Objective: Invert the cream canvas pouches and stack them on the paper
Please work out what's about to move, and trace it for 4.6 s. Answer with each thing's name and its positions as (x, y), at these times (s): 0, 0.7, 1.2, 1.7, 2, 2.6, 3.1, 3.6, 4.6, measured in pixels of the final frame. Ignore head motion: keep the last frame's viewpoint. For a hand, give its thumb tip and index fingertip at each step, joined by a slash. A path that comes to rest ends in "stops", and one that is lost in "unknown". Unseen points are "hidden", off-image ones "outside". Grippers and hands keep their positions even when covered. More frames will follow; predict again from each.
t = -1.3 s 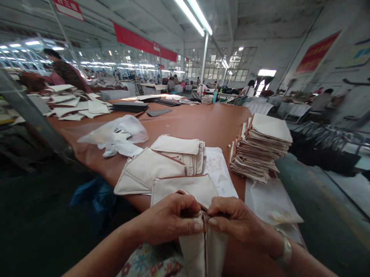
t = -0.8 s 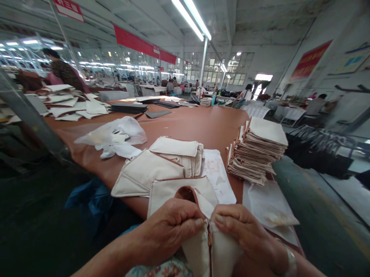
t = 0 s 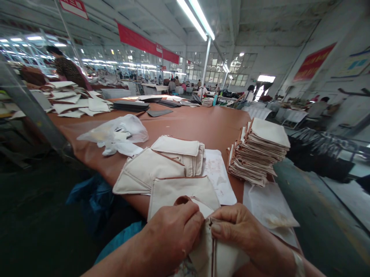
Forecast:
cream canvas pouch with brown lining: (213, 246) (215, 256) (207, 264) (218, 263) (220, 265) (220, 272) (219, 271) (217, 272) (214, 268)
left hand: (200, 227)/(203, 229) (203, 237)/(207, 230) (210, 226)/(205, 241) (203, 234)/(206, 237) (203, 240)/(205, 246) (204, 244)/(207, 252) (221, 252)/(212, 252) (203, 244)/(208, 248) (219, 249)/(204, 261)
right hand: (214, 232)/(206, 238) (214, 243)/(212, 248) (211, 258)/(221, 267) (215, 247)/(212, 254) (215, 250)/(214, 255) (223, 268)/(220, 262) (214, 244)/(221, 261) (217, 244)/(214, 246) (230, 262)/(223, 248)

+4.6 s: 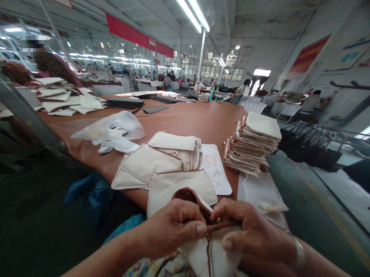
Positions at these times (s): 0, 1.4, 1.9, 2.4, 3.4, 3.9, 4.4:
cream canvas pouch with brown lining: (208, 246) (206, 220) (210, 201) (216, 118) (213, 144) stops
cream canvas pouch with brown lining: (179, 187) (179, 187) (179, 187) (179, 187) (184, 183) (182, 190) (177, 206)
left hand: (210, 228)/(198, 240) (206, 208)/(195, 223) (197, 185)/(204, 183) (165, 180)/(167, 171) (189, 184)/(188, 183) unknown
right hand: (221, 239)/(216, 229) (224, 212)/(215, 193) (213, 200)/(203, 176) (223, 115)/(221, 109) (196, 181)/(194, 180) unknown

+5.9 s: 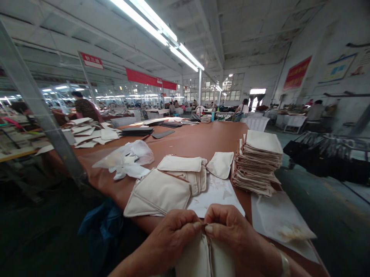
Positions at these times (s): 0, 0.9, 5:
cream canvas pouch with brown lining: (206, 257) (201, 275) (179, 251)
left hand: (202, 224)/(196, 241) (204, 235)/(198, 249) (195, 233)/(193, 240)
right hand: (204, 230)/(209, 232) (213, 249)/(205, 254) (195, 222)/(201, 236)

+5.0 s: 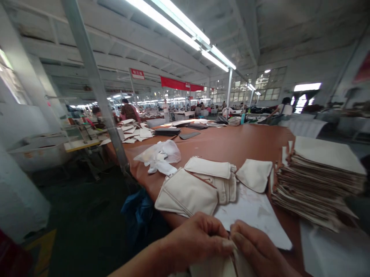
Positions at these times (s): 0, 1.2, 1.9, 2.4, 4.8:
cream canvas pouch with brown lining: (223, 265) outside outside outside (223, 200)
left hand: (237, 250)/(232, 256) (238, 239)/(229, 255) (243, 265)/(242, 269) (255, 265)/(244, 274) (198, 196)/(196, 182)
right hand: (234, 236)/(239, 253) (243, 251)/(248, 258) (255, 272)/outside (272, 259)/(262, 270) (244, 173)/(236, 182)

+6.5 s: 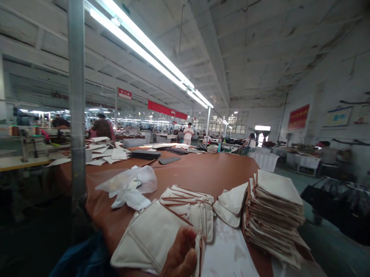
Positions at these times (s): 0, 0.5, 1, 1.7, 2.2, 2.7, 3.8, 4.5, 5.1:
cream canvas pouch with brown lining: (198, 258) outside outside outside outside outside outside outside outside
left hand: (192, 253)/(196, 245) (206, 276)/outside outside (195, 273)/outside outside outside outside outside outside

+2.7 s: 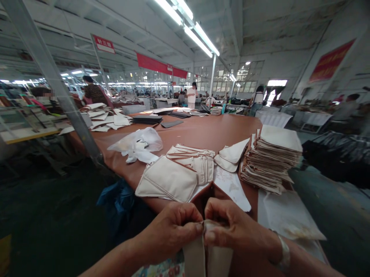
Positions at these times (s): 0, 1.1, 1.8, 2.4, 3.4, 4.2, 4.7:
cream canvas pouch with brown lining: (207, 250) (207, 247) (204, 249) (211, 257) (213, 252) (185, 250) (196, 231)
left hand: (204, 229)/(200, 235) (201, 231)/(202, 233) (202, 228)/(202, 237) (211, 236)/(202, 244) (213, 218)/(201, 239) (209, 221)/(198, 226) (152, 229)/(162, 222)
right hand: (205, 235)/(212, 229) (211, 227)/(209, 229) (216, 232)/(209, 241) (216, 250)/(216, 242) (218, 231)/(224, 240) (219, 222)/(209, 205) (221, 190)/(218, 196)

